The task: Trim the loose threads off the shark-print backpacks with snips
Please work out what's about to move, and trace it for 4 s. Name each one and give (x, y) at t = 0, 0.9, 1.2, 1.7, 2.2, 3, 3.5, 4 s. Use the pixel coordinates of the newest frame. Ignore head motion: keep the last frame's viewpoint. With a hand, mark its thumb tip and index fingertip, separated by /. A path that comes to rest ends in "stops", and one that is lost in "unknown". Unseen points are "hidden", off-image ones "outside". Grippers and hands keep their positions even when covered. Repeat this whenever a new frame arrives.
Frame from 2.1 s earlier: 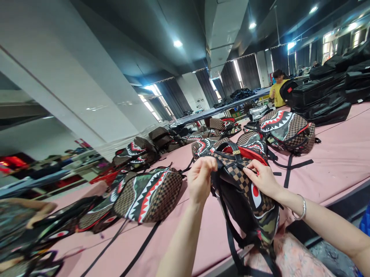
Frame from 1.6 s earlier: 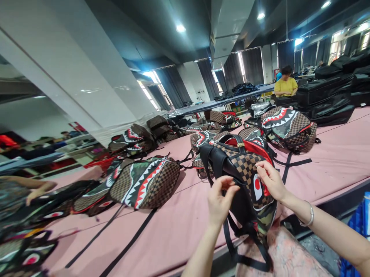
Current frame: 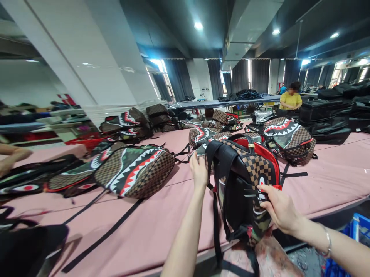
checkered shark-print backpack: (243, 185) (251, 188) (250, 187) (252, 186) (257, 185) (253, 187) (253, 188) (264, 187)
red-handled thread snips: (271, 189) (266, 165) (263, 175) (278, 166) (276, 183) (271, 170) (269, 170) (296, 188)
left hand: (202, 158)/(202, 156) (281, 207)/(281, 199) (228, 187)/(230, 184) (240, 182)/(227, 168) (257, 186)/(245, 165) (248, 177)/(246, 180) (248, 171)/(246, 176) (255, 177)/(257, 183)
right hand: (261, 203)/(258, 190) (261, 169)/(258, 159) (263, 176)/(254, 166) (274, 168)/(269, 161) (280, 187)/(269, 185) (274, 174)/(272, 171) (266, 175)/(266, 174) (285, 191)/(296, 181)

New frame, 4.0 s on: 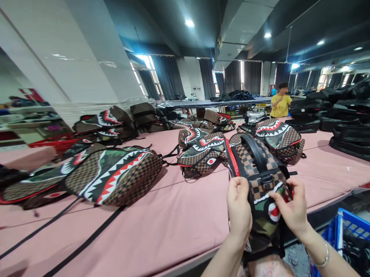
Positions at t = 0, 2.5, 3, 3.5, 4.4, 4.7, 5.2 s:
checkered shark-print backpack: (256, 189) (174, 165) stops
checkered shark-print backpack: (202, 155) (194, 167) (199, 241) (221, 222) (249, 207) (250, 205) (250, 203)
red-handled thread snips: (286, 189) hidden hidden hidden outside (294, 251) (299, 241)
left hand: (245, 179)/(247, 185) (199, 184)/(199, 190) unknown

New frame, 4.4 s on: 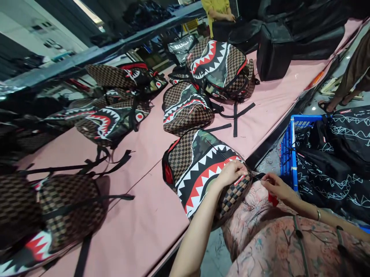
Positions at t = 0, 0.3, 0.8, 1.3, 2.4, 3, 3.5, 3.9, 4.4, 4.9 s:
checkered shark-print backpack: (205, 175) (205, 174) (205, 171) (207, 174) (204, 177) (203, 177) (198, 179) (200, 181) (204, 175) (205, 175)
red-handled thread snips: (269, 192) (258, 181) (261, 171) (255, 166) (247, 170) (253, 182) (240, 189) (261, 168) (259, 167) (257, 166)
left hand: (248, 172)/(247, 174) (246, 171)/(245, 172) (232, 163)/(232, 160) (230, 184)/(229, 186) (229, 185)/(232, 189) (229, 184)/(232, 189) (230, 184)/(232, 188) (251, 208)/(257, 201) (236, 201)/(230, 191) (236, 201)/(230, 191)
right hand: (261, 181)/(263, 183) (254, 182)/(257, 182) (259, 172)/(258, 170) (254, 169)/(252, 171) (246, 177)/(243, 178) (251, 185)/(248, 182) (240, 195)/(241, 190) (254, 172)/(255, 171) (252, 169)/(254, 168) (251, 169)/(253, 168)

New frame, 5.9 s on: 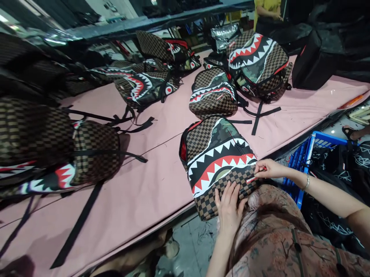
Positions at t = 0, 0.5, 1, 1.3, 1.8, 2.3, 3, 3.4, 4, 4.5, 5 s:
checkered shark-print backpack: (219, 163) (216, 161) (235, 156) (239, 158) (240, 158) stops
red-handled thread snips: (259, 171) (280, 156) (274, 159) (256, 171) (241, 182) (239, 183) (236, 185) (235, 181) (222, 174) (232, 174) (231, 179)
left hand: (242, 198)/(239, 184) (211, 183)/(210, 175) unknown
right hand: (255, 176)/(257, 175) (283, 151)/(280, 154) (277, 158)/(275, 154) (252, 175)/(249, 171) (237, 185)/(235, 187) (240, 185)/(238, 184) (237, 185)/(237, 187) (230, 187)/(230, 187) (215, 180)/(219, 181) (230, 177)/(227, 175) (229, 185)/(225, 183)

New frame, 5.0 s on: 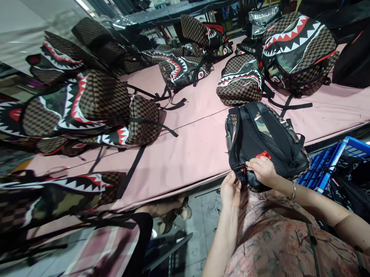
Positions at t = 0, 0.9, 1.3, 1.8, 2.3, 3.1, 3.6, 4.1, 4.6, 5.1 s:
red-handled thread snips: (251, 163) (251, 163) (241, 160) (243, 169) (248, 171) (244, 168) (252, 165) (256, 168) stops
left hand: (237, 171)/(237, 170) (238, 172)/(237, 171) (240, 177)/(233, 171) (232, 175)/(230, 171) (233, 160)/(233, 158) (232, 169)/(233, 169) (242, 169)/(238, 171) stops
right hand: (249, 168)/(245, 165) (248, 165)/(245, 164) (231, 159)/(235, 162) (237, 167)/(238, 172) (240, 168)/(239, 163) (239, 172)/(238, 168) (245, 170)/(245, 166) (258, 170)/(254, 166) (254, 170)/(249, 168) (253, 171)/(249, 168)

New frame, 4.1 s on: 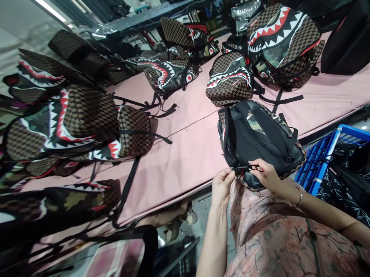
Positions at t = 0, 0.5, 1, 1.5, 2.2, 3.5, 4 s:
red-handled thread snips: (250, 168) (249, 167) (250, 168) (255, 167) (255, 161) (246, 171) (244, 173)
left hand: (236, 173)/(234, 173) (238, 173)/(235, 172) (237, 173)/(235, 172) (240, 173)/(238, 172) (244, 177)/(241, 176) (233, 174)/(230, 180) (233, 176)/(230, 180)
right hand: (252, 170)/(248, 166) (248, 171)/(243, 169) (247, 171)/(243, 168) (251, 170)/(249, 168) (253, 170)/(250, 168) (240, 174)/(238, 169) (237, 173)/(240, 173)

